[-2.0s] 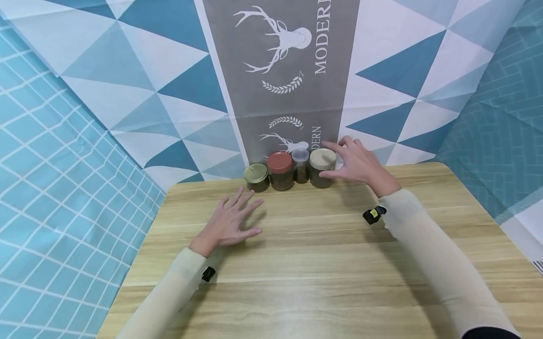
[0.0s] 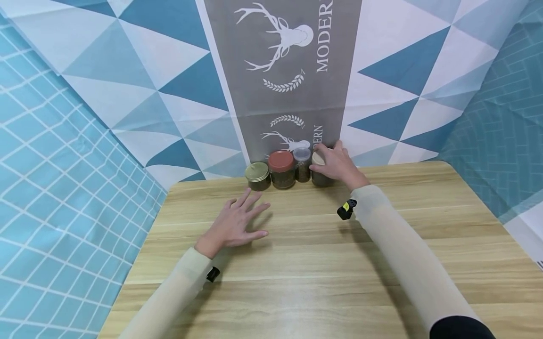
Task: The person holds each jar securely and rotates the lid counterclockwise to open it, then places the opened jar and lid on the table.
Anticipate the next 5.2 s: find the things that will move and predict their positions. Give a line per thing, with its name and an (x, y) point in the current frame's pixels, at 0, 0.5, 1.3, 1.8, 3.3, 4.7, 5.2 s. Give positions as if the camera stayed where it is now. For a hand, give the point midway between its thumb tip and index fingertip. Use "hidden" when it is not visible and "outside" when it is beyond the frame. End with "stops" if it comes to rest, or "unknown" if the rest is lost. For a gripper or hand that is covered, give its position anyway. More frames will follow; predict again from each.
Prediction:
clear jar with dark contents: (322, 177) (323, 177) (323, 178) (323, 176) (321, 167) (314, 167) (310, 171)
beige jar lid: (319, 157) (319, 157) (319, 158) (321, 156) (329, 151) (331, 156) (328, 163)
left hand: (263, 219) (261, 219) (259, 220) (258, 220) (258, 219) (255, 207) (265, 203)
right hand: (308, 156) (310, 157) (310, 159) (311, 155) (318, 148) (320, 152) (318, 159)

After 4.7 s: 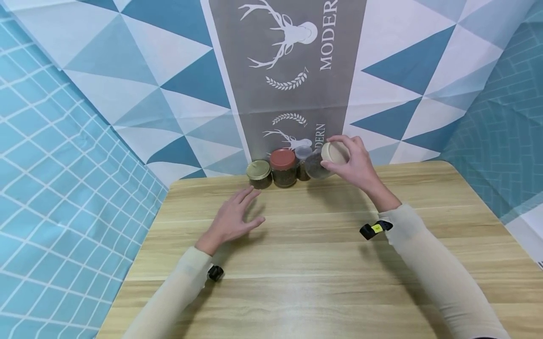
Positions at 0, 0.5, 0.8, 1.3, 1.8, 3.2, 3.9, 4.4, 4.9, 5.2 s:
clear jar with dark contents: (316, 166) (312, 170) (309, 173) (307, 177) (301, 183) (292, 196) (290, 194) (290, 194) (289, 194) (284, 195)
beige jar lid: (334, 154) (332, 161) (329, 164) (326, 168) (321, 174) (307, 187) (306, 186) (306, 186) (305, 186) (300, 186)
left hand: (256, 205) (267, 201) (272, 198) (276, 195) (285, 190) (297, 191) (296, 192) (296, 192) (294, 193) (288, 192)
right hand: (322, 151) (320, 158) (317, 162) (314, 165) (308, 171) (293, 187) (292, 185) (291, 185) (293, 183) (298, 177)

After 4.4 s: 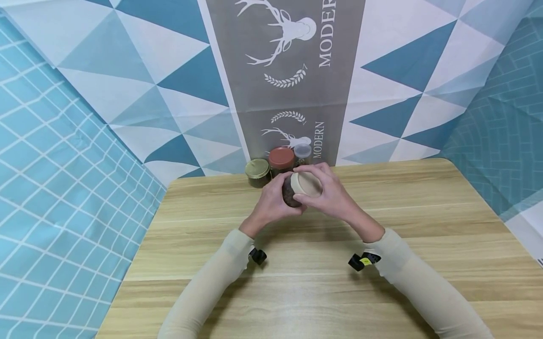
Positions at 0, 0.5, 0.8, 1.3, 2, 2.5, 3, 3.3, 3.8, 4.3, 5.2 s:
right hand: (291, 183) (292, 181) (297, 176) (293, 181) (294, 184) (295, 192) (296, 195) (301, 186) (302, 176) (297, 183) (295, 189)

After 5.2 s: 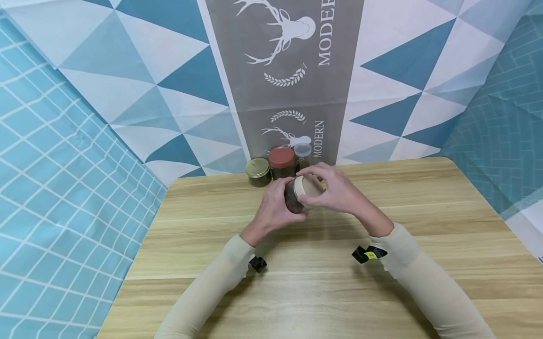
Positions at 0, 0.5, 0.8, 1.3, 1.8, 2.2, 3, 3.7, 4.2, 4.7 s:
beige jar lid: (309, 188) (308, 197) (308, 197) (299, 193) (297, 189) (302, 188) (307, 189) (307, 193) stops
left hand: (297, 196) (296, 205) (296, 205) (289, 203) (285, 197) (290, 197) (294, 198) (295, 201) stops
right hand: (295, 188) (293, 198) (293, 199) (298, 192) (299, 179) (296, 180) (293, 188) (293, 194) (293, 202) (292, 200)

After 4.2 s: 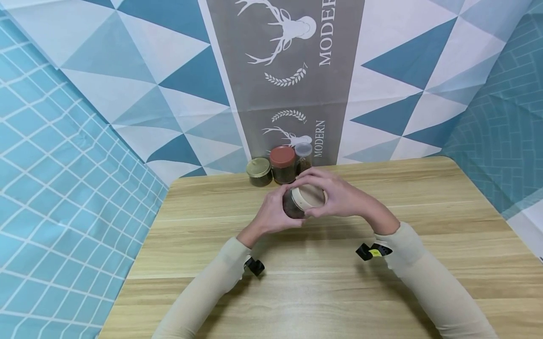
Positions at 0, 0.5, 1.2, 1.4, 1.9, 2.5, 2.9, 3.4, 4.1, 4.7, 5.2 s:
beige jar lid: (308, 197) (307, 194) (305, 188) (305, 187) (306, 186) (309, 187) (309, 187) (309, 192) (308, 198) (301, 192) (299, 186)
left hand: (296, 204) (295, 202) (293, 197) (292, 196) (293, 194) (296, 196) (296, 197) (297, 201) (299, 207) (293, 204) (289, 198)
right hand: (294, 201) (292, 200) (301, 177) (305, 170) (302, 171) (297, 185) (297, 186) (295, 193) (298, 204) (302, 194) (307, 168)

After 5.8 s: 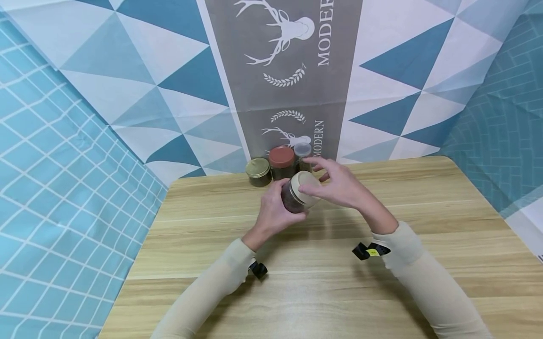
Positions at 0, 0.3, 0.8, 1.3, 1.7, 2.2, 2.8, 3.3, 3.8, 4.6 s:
clear jar with dark contents: (290, 200) (292, 201) (291, 201) (290, 206) (289, 207) (287, 206) (278, 201) (276, 197) (270, 191) (283, 193)
beige jar lid: (305, 186) (309, 187) (309, 189) (309, 194) (308, 198) (310, 196) (323, 190) stops
left hand: (294, 197) (296, 198) (296, 199) (296, 204) (297, 207) (294, 206) (279, 204) (276, 201) (274, 193) (287, 195)
right hand: (298, 174) (296, 185) (295, 187) (294, 197) (294, 202) (296, 201) (308, 195) stops

